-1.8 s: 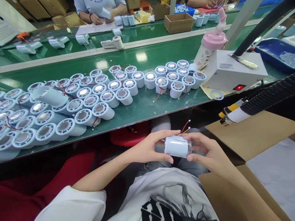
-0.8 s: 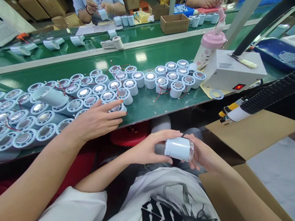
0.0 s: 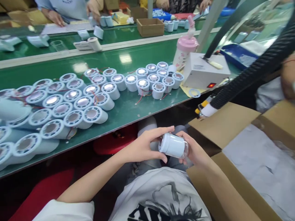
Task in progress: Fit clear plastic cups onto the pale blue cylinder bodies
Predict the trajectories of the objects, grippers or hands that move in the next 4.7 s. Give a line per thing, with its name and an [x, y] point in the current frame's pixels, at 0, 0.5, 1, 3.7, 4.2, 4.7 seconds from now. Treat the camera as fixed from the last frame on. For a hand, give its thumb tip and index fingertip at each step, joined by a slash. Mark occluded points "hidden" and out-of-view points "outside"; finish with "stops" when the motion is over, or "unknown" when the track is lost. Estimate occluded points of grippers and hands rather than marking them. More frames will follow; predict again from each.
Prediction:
pale blue cylinder body: [172, 145] [207, 123] [207, 142] [89, 38] stops
clear plastic cup: [178, 147] [210, 126] [212, 145] [92, 43] stops
pale blue cylinder body: hidden hidden hidden hidden [124, 111] [130, 110]
clear plastic cup: hidden hidden hidden hidden [182, 145] [173, 142]
left hand: [169, 162]/[176, 128] [196, 130]/[196, 117] [192, 158]/[195, 133] [111, 108]/[104, 105] [131, 119]/[128, 108] [124, 99]/[137, 108]
right hand: [182, 134]/[176, 140] [197, 122]/[187, 125] [207, 143]/[189, 138] unknown

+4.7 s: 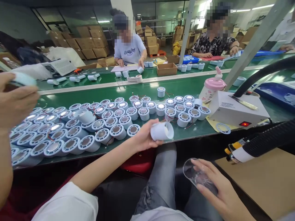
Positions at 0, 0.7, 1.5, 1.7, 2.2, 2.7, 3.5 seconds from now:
pale blue cylinder body: [161, 131] [183, 166] [190, 177] [191, 179] [192, 183] [193, 180] [219, 164]
clear plastic cup: [199, 176] [200, 174] [195, 180] [196, 182] [198, 186] [199, 184] [224, 171]
left hand: [159, 122]/[166, 130] [190, 173]/[191, 161] [190, 197]/[195, 163] [188, 202]/[197, 164] [188, 206]/[198, 168] [189, 198]/[197, 162] [224, 169]/[221, 155]
right hand: [198, 183]/[191, 164] [192, 177]/[194, 180] [199, 195]/[197, 172] [200, 196]/[200, 172] [204, 193]/[199, 174] [206, 176]/[198, 175] [231, 167]/[220, 167]

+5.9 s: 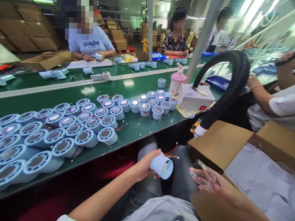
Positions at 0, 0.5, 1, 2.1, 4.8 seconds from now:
pale blue cylinder body: [161, 166] [156, 172] [163, 167] [169, 170] hidden
clear plastic cup: [204, 176] [171, 163] [170, 169] [174, 171] hidden
left hand: [161, 150]/[165, 161] [163, 165]/[165, 167] [168, 185]/[171, 157] [167, 191]/[172, 156] unknown
right hand: [215, 180]/[202, 173] [174, 172]/[165, 165] [171, 157]/[176, 168] [178, 175]/[174, 161] unknown

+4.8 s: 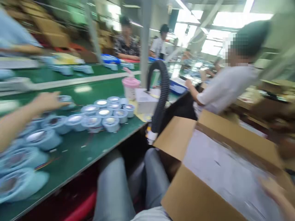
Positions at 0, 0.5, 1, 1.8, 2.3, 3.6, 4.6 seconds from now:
pale blue cylinder body: [23, 184] [19, 200] [83, 210] [127, 196] [128, 196] [142, 172] [137, 194]
clear plastic cup: hidden hidden [142, 195] [132, 196] [132, 195] [150, 174] [148, 194]

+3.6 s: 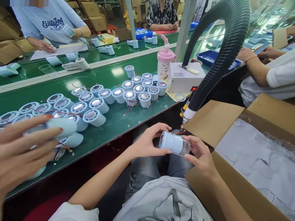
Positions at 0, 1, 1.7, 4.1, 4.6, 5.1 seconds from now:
pale blue cylinder body: [171, 142] [171, 156] [166, 159] hidden hidden hidden
clear plastic cup: [180, 146] [180, 161] [167, 164] hidden hidden hidden
pale blue cylinder body: hidden [81, 134] [81, 134] [68, 153] [122, 181] [136, 161]
clear plastic cup: hidden hidden hidden hidden [141, 151] [146, 158]
left hand: [171, 155]/[171, 134] [166, 174]/[167, 168] [157, 187]/[159, 145] [75, 158]/[83, 147] [127, 160]/[135, 164] [148, 174]/[143, 149]
right hand: [184, 154]/[183, 139] [185, 171]/[183, 150] [173, 175]/[171, 157] unknown

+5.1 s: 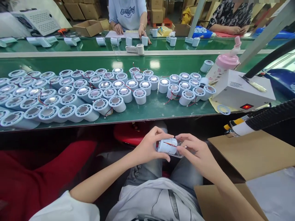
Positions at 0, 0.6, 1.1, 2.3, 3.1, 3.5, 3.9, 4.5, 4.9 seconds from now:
pale blue cylinder body: [168, 146] [170, 150] [169, 154] [168, 158] [168, 159] [170, 161] [171, 167] [169, 170] [170, 172]
clear plastic cup: [175, 149] [175, 151] [175, 155] [176, 159] [175, 160] [177, 162] [180, 168] [183, 174] [184, 175]
left hand: [173, 163]/[174, 139] [171, 163]/[173, 137] [167, 174]/[174, 140] [166, 178]/[174, 146] [169, 172]/[170, 144] [170, 183]/[172, 144] [167, 191]/[173, 150] [166, 189]/[171, 168] [166, 190]/[167, 190]
right hand: [178, 147]/[181, 156] [180, 162]/[177, 149] [180, 165]/[177, 147] [178, 143]/[174, 158] [180, 170]/[178, 146] [184, 167]/[178, 163] [185, 173]/[180, 175] [186, 177]/[187, 174] [186, 178]/[188, 177]

